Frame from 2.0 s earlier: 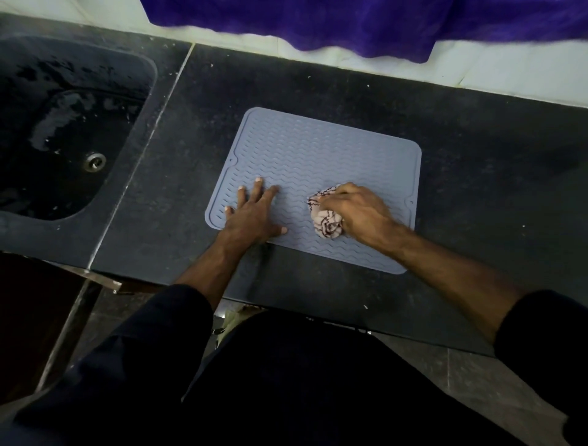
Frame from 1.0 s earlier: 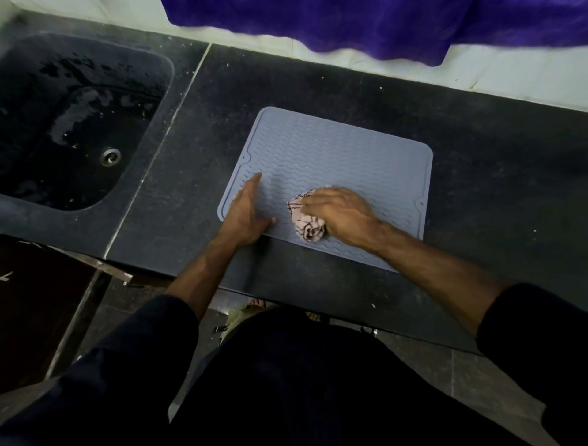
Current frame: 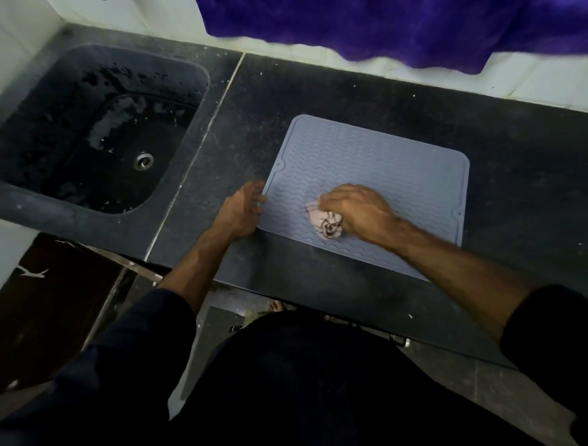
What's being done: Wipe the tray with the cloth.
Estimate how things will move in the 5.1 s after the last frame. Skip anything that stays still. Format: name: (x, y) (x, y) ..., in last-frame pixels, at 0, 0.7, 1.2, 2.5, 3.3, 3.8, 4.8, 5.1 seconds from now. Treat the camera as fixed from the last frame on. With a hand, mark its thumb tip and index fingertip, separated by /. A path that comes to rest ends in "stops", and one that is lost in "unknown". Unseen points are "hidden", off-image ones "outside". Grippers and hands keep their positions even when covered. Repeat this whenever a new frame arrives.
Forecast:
pink checked cloth: (326, 218) (297, 214) (291, 214) (304, 225) (360, 236) (380, 250) (428, 269) (455, 233)
left hand: (255, 209)/(261, 189) (262, 200)/(258, 195) (262, 201)/(255, 193) (258, 205)/(252, 195) (292, 225)/(278, 208) (291, 225)/(277, 205) (291, 225)/(277, 205) (326, 202)/(320, 171)
right hand: (338, 230)/(321, 205) (310, 220)/(293, 208) (295, 222)/(278, 208) (312, 235)/(293, 223) (378, 248)/(355, 234) (396, 258)/(373, 250) (450, 283)/(421, 267) (459, 239)/(454, 217)

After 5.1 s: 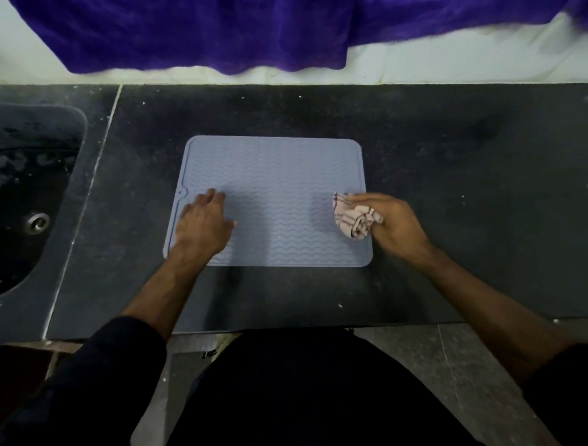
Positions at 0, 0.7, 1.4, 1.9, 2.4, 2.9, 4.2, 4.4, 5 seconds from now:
pink checked cloth: (355, 217) (350, 151) (350, 173) (355, 206) (353, 217) (363, 259) (198, 146) (190, 144) (195, 149)
left hand: (233, 219)/(220, 190) (326, 174)/(336, 128) (324, 172)/(335, 138) (321, 172)/(334, 139) (321, 171)/(334, 139) (322, 170)/(334, 138) (157, 142)/(157, 132) (167, 133)/(166, 132) (186, 141)/(186, 142)
right hand: (360, 222)/(349, 203) (348, 157)/(345, 145) (351, 175)/(349, 160) (354, 217)/(350, 196) (357, 231)/(349, 214) (368, 280)/(357, 258) (205, 153)/(202, 143) (198, 153)/(193, 140) (200, 153)/(191, 138)

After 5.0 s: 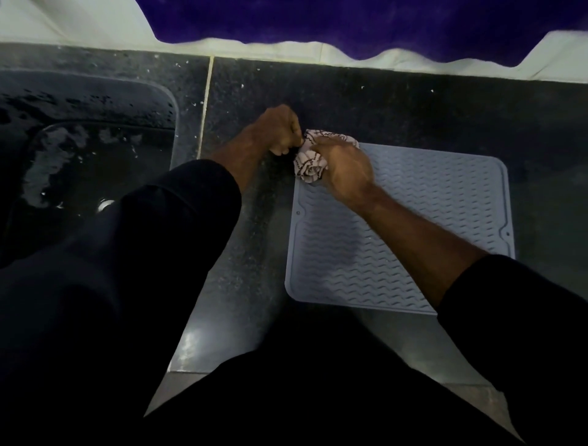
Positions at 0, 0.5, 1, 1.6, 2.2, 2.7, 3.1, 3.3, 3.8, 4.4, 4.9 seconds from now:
pink checked cloth: (315, 156) (313, 169) (305, 223) (312, 265) (330, 314) (385, 330) (371, 172) (346, 154) (460, 162) (500, 172) (352, 227)
left hand: (299, 142)/(297, 142) (300, 143)/(295, 143) (307, 147)/(295, 141) (311, 188)/(307, 150) (302, 219)/(308, 166) (301, 220)/(310, 160) (301, 224)/(309, 146) (300, 224)/(307, 148) (300, 225)/(306, 147) (301, 220)/(307, 155) (355, 233)/(326, 193)
right hand: (323, 163)/(311, 142) (308, 175)/(304, 159) (306, 236)/(297, 220) (320, 264)/(301, 245) (352, 318)/(326, 311) (376, 313)/(365, 304) (362, 171)/(345, 143) (332, 150)/(322, 138) (440, 171)/(432, 151) (462, 167)/(460, 158) (333, 198)/(324, 191)

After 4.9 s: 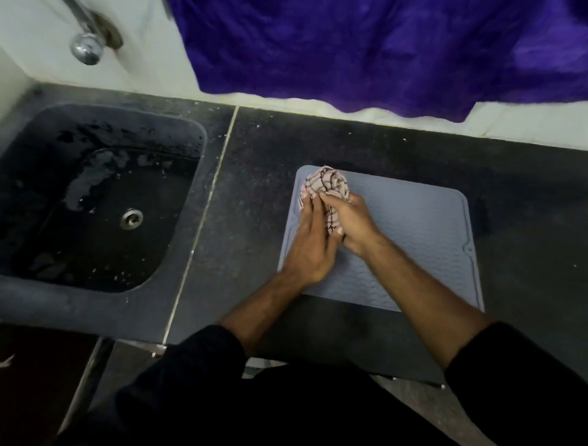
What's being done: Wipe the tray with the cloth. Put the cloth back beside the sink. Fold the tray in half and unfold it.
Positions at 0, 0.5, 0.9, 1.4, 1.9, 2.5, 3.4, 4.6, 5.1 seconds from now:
pink checked cloth: (325, 193) (274, 215) (198, 176) (68, 103) (11, 72) (32, 91) (51, 95) stops
left hand: (336, 226)/(316, 195) (310, 263)/(290, 228) (141, 227)/(105, 207) outside outside (7, 137)/outside (165, 198)/(147, 171) (335, 228)/(317, 194) (313, 220)/(299, 205)
right hand: (321, 199)/(314, 194) (277, 205)/(267, 215) (191, 170)/(189, 168) (54, 103)/(54, 104) (24, 80)/(10, 60) (32, 105)/(33, 85) (184, 181)/(199, 155) (448, 239)/(468, 223) (460, 252)/(476, 245)

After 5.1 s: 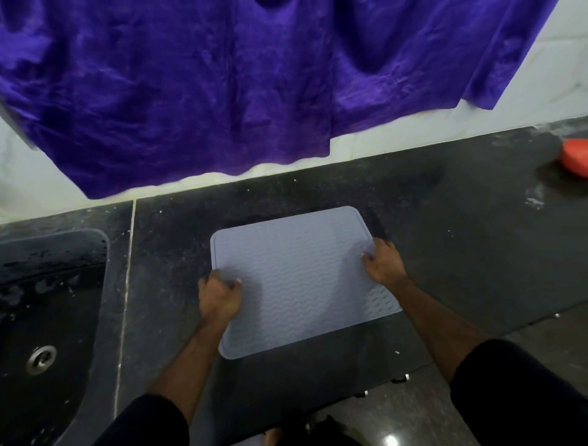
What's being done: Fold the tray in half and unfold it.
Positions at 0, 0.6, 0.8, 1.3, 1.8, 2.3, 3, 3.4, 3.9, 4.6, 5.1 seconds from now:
grey silicone tray: (300, 278) (299, 283) (297, 282) (305, 273) (305, 272) (306, 269) (224, 260) (187, 282) (181, 275) (196, 299) (193, 299)
left hand: (235, 279)/(218, 270) (227, 287)/(222, 293) (243, 271)/(240, 273) (287, 243)/(284, 247) (288, 243)/(288, 247) (290, 237)/(293, 240) (159, 240)/(160, 229) (115, 261)/(116, 254) (120, 260)/(122, 254) (168, 377)/(166, 334) (215, 359)/(182, 316)
right hand: (365, 254)/(375, 244) (370, 251)/(370, 255) (338, 245)/(339, 242) (292, 251)/(293, 249) (296, 247)/(295, 245) (298, 246)/(298, 240) (215, 224)/(207, 222) (173, 244)/(168, 243) (174, 241)/(169, 238) (196, 233)/(187, 222) (204, 283)/(216, 250)

